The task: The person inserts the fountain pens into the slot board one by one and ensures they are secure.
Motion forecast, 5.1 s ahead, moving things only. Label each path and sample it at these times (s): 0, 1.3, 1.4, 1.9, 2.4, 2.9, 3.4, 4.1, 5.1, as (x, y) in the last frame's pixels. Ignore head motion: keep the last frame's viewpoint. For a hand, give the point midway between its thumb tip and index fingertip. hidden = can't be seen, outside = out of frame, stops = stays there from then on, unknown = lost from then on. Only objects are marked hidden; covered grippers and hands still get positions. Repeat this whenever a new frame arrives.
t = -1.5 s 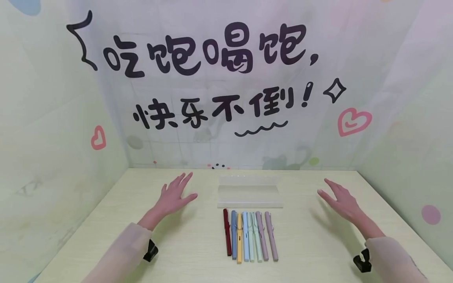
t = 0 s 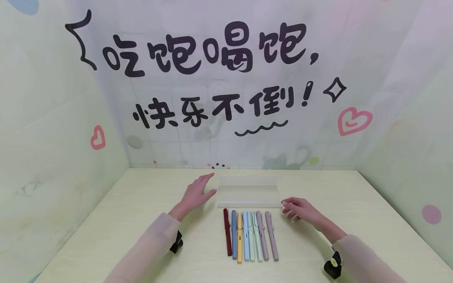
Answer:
mauve fountain pen: (272, 235) (272, 235) (272, 235) (271, 236) (270, 235) (269, 233) (272, 235) (272, 237) (276, 214)
left hand: (209, 181) (218, 174) stops
right hand: (276, 203) (261, 214) (260, 214) (258, 215) (256, 214) (257, 212) (259, 213) (257, 215) (264, 189)

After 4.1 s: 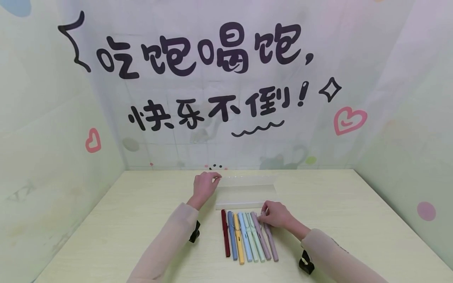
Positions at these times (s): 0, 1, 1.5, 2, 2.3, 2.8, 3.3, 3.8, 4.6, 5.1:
mauve fountain pen: (270, 237) (274, 215) (277, 201) (277, 185) (278, 180) (279, 177) (277, 179) (276, 181) stops
right hand: (254, 215) (261, 190) (266, 177) (269, 164) (270, 161) (271, 159) (269, 161) (267, 165) stops

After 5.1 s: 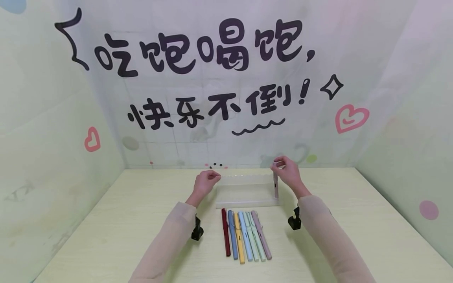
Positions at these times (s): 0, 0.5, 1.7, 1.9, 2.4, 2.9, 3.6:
right hand: (266, 164) (266, 164) (268, 162) (272, 161) (272, 167) (266, 181) (253, 203)

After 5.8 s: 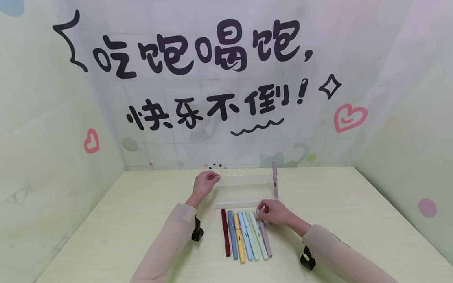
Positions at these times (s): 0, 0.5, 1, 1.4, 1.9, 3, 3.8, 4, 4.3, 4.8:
mauve fountain pen: (264, 233) (264, 233) (269, 233) (271, 230) (268, 224) (269, 197) (270, 182) (270, 179) stops
right hand: (251, 213) (251, 213) (252, 213) (254, 208) (254, 199) (257, 176) (261, 161) (261, 159) stops

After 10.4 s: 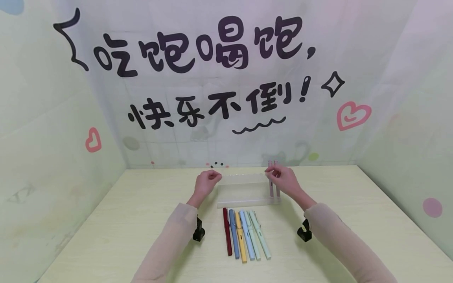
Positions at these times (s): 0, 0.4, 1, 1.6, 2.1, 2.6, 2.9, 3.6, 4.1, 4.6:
mint green fountain pen: (260, 234) (260, 234) (260, 234) (260, 234) (259, 235) (263, 234) (265, 233) (265, 230) (264, 228) (263, 223)
right hand: (260, 173) (251, 195) (248, 210) (245, 213) (245, 214) (246, 213) (246, 213) (245, 208) (246, 205) (246, 200)

